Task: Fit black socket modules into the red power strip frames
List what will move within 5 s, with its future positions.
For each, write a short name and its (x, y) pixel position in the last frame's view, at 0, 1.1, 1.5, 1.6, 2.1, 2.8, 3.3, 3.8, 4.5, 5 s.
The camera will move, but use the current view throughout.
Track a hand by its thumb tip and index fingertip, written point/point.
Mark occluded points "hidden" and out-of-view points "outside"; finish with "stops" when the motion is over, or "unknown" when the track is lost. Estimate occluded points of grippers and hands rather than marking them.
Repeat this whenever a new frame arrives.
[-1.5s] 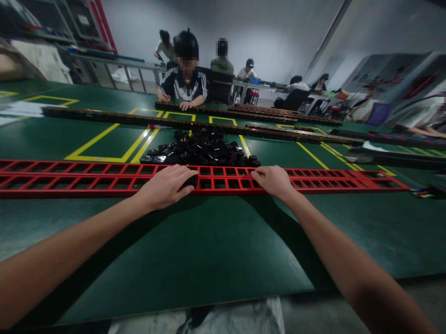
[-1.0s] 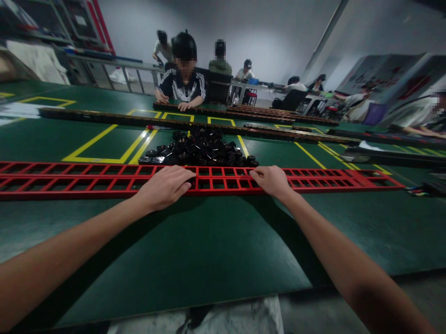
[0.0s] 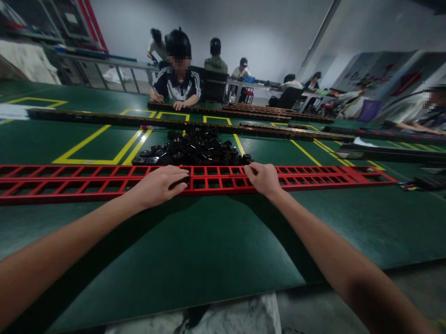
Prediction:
black socket module: hidden hidden hidden hidden (253, 161) (257, 160) (258, 159) (256, 160) (258, 163) (245, 176)
right hand: (245, 166)/(247, 176) (251, 165)/(249, 163) (247, 166)/(243, 165) (246, 166)/(243, 165) (249, 166)/(247, 158) (254, 164)/(251, 156) (255, 161)/(251, 154) (257, 163)/(251, 155) (253, 167)/(251, 159) (241, 182)/(239, 171)

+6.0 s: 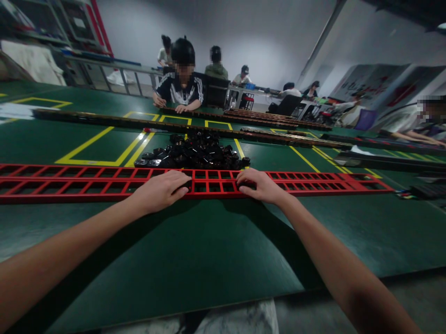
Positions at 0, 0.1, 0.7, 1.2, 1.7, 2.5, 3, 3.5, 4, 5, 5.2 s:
left hand: (187, 188)/(192, 181) (188, 188)/(193, 181) (179, 178)/(176, 166) stops
right hand: (240, 188)/(237, 186) (240, 186)/(237, 187) (243, 178)/(241, 180) (243, 177)/(241, 179) (244, 173)/(242, 164) (244, 173)/(243, 173) (244, 173)/(242, 169) (244, 173)/(242, 173) (245, 173)/(243, 171) (235, 174)/(232, 169) (235, 174)/(232, 168)

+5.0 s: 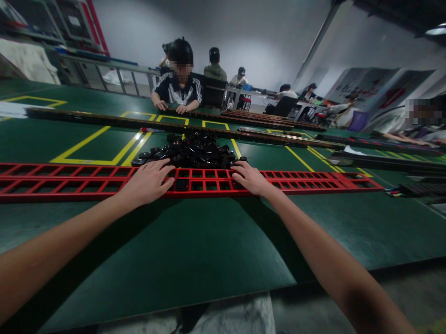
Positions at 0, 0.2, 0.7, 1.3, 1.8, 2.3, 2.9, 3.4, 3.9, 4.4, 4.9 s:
black socket module: hidden hidden hidden hidden (249, 162) (250, 160) (240, 167) (240, 168) (243, 167) (240, 169) (238, 170)
right hand: (231, 174)/(228, 168) (231, 174)/(229, 168) (232, 171)/(228, 165) (234, 171)/(229, 167) (242, 168)/(243, 156) (248, 164)/(245, 155) (239, 172)/(234, 162) (240, 173)/(234, 165) (246, 173)/(237, 162) (240, 175)/(234, 161) (236, 176)/(231, 163)

